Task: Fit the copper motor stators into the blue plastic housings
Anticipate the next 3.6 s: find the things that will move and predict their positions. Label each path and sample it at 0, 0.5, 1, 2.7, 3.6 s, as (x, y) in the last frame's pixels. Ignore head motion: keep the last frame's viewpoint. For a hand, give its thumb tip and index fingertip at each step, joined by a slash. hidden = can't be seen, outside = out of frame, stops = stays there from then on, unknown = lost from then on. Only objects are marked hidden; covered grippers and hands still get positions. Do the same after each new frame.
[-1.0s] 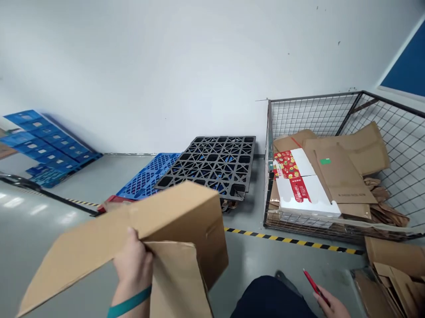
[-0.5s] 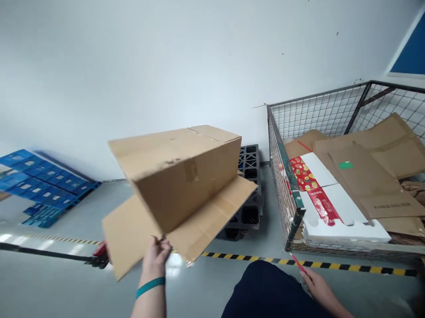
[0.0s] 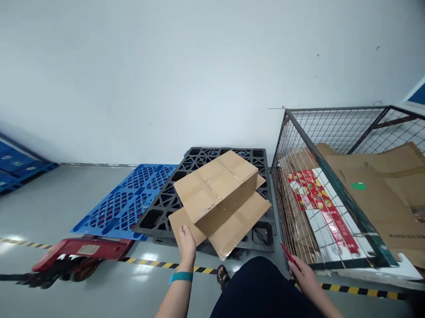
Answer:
brown cardboard box: (206, 234) (205, 196) (209, 193) (211, 192) (216, 190)
red utility knife: (290, 256) (219, 191) (206, 182) (235, 170) (233, 161)
right hand: (288, 262)/(284, 262) (218, 193)/(222, 198) (208, 183)/(210, 185) (233, 173)/(237, 173) (234, 162)/(235, 163)

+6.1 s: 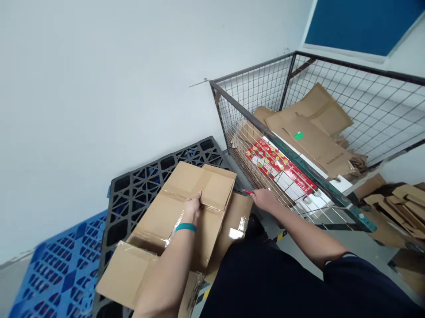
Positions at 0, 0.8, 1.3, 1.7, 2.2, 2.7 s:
brown cardboard box: (183, 225) (178, 248) (186, 234) (183, 234) (198, 218) (202, 242)
red utility knife: (248, 192) (209, 175) (212, 168) (219, 159) (200, 171) (180, 182)
left hand: (203, 189)/(199, 194) (214, 197)/(217, 196) (204, 208)/(196, 204) (208, 199)/(201, 199) (211, 200)/(195, 194) (188, 285)/(184, 286)
right hand: (250, 198)/(254, 202) (200, 187)/(213, 185) (216, 177)/(219, 175) (222, 168)/(223, 164) unknown

